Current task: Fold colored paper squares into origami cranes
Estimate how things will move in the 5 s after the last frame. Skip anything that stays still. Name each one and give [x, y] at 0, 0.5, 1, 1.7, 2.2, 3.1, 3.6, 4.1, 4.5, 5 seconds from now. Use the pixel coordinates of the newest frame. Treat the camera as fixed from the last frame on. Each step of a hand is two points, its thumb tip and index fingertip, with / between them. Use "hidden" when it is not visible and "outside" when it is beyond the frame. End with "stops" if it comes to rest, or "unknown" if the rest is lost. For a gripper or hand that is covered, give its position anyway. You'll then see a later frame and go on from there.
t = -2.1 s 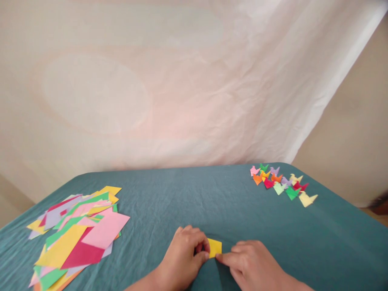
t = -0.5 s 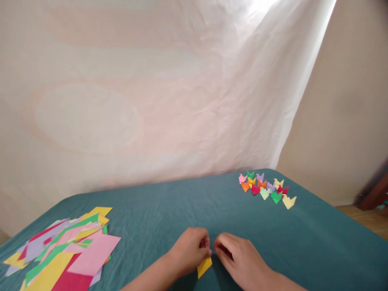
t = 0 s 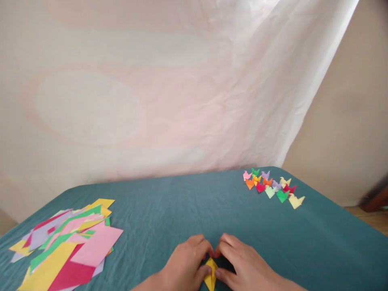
folded yellow origami paper: [210, 274] [210, 259] [202, 234] [206, 228] stops
left hand: [206, 273]/[213, 260] [205, 251]/[207, 246] [197, 238]/[206, 231] [203, 237]/[204, 242] [203, 232]/[204, 236] [201, 226]/[203, 234] [201, 228]/[202, 232] [203, 230]/[207, 231] [200, 229]/[202, 231] [200, 232]/[201, 235]
right hand: [222, 273]/[218, 261] [214, 251]/[215, 255] [204, 227]/[205, 227] [213, 232]/[212, 235] [212, 230]/[213, 232] [212, 228]/[214, 231] [212, 228]/[214, 231] [212, 228]/[209, 229] [211, 229]/[207, 233] [212, 231]/[204, 236]

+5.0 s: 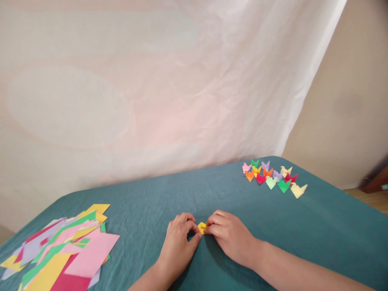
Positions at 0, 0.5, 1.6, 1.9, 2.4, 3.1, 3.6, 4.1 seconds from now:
left hand: [198, 233]/[199, 236] [198, 231]/[199, 235] [190, 246]/[209, 237] [184, 250]/[208, 238] [184, 248]/[207, 241] [183, 247]/[205, 244] [185, 249]/[204, 244] [187, 247]/[202, 247]
right hand: [211, 231]/[203, 237] [211, 231]/[201, 235] [212, 233]/[203, 236] [212, 236]/[202, 237] [213, 240]/[204, 239] [220, 234]/[213, 240] [219, 238]/[209, 235] [217, 228]/[211, 231]

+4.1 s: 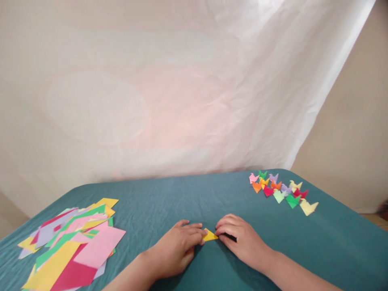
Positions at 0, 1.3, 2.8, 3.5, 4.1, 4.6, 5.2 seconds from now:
folded yellow origami paper: [209, 235] [209, 233] [208, 234] [207, 234] [203, 211] stops
left hand: [192, 247]/[207, 249] [206, 236]/[207, 240] [202, 235]/[207, 233] [206, 241]/[211, 226] [199, 209]/[202, 213] [201, 215]/[203, 214] [201, 216]/[202, 214]
right hand: [222, 233]/[216, 235] [216, 236]/[216, 237] [219, 234]/[216, 236] [219, 230]/[214, 232] [203, 214]/[204, 212] [205, 218]/[208, 211] [206, 219]/[207, 212]

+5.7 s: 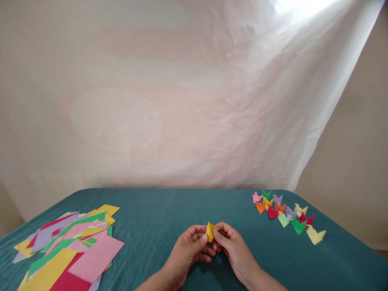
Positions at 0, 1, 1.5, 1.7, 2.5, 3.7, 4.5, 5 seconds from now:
folded yellow origami paper: [210, 232] [207, 239] [209, 236] [209, 237] [206, 246] stops
left hand: [208, 236]/[209, 233] [205, 231]/[203, 239] [209, 237]/[208, 241] [206, 234]/[205, 241] [209, 236]/[206, 243] [204, 240]/[204, 246] [201, 240]/[205, 250] [201, 237]/[204, 245]
right hand: [214, 231]/[213, 235] [210, 236]/[210, 242] [211, 236]/[215, 242] [212, 237]/[214, 242] [208, 240]/[210, 248] [213, 233]/[211, 243] [209, 239]/[210, 245] [209, 239]/[210, 245]

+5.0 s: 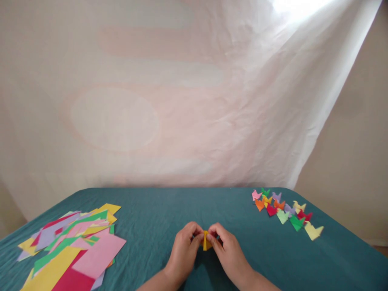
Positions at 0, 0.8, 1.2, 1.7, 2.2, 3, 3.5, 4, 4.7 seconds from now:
folded yellow origami paper: [206, 240] [204, 231] [203, 227] [204, 233] [204, 238] [204, 237] [205, 240] stops
left hand: [201, 234]/[204, 241] [197, 226]/[196, 232] [196, 222]/[194, 229] [197, 230]/[196, 234] [198, 244]/[208, 229] [201, 238]/[200, 233] [203, 243]/[203, 235] [200, 242]/[204, 235] [196, 241]/[202, 236]
right hand: [209, 235]/[209, 241] [211, 231]/[215, 238] [214, 229]/[216, 226] [210, 237]/[210, 238] [211, 238]/[210, 240] [211, 238]/[210, 235] [210, 241]/[208, 236] [210, 243]/[208, 235] [213, 244]/[206, 239]

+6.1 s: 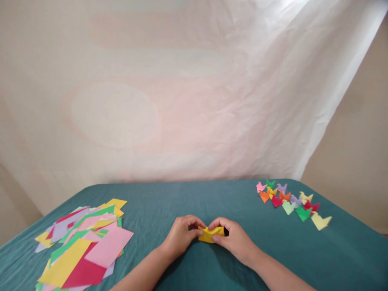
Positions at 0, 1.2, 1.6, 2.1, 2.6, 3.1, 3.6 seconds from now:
folded yellow origami paper: [210, 234] [208, 235] [206, 233] [210, 223] [208, 224] stops
left hand: [200, 233]/[205, 230] [200, 229]/[204, 231] [199, 224]/[202, 221] [208, 228]/[206, 214] [205, 230]/[211, 220] [206, 227]/[209, 216] [206, 219]/[204, 221]
right hand: [217, 238]/[210, 231] [214, 235]/[210, 236] [215, 233]/[210, 234] [214, 225]/[211, 222] [214, 228]/[208, 230] [215, 230]/[206, 226] [219, 220]/[214, 223]

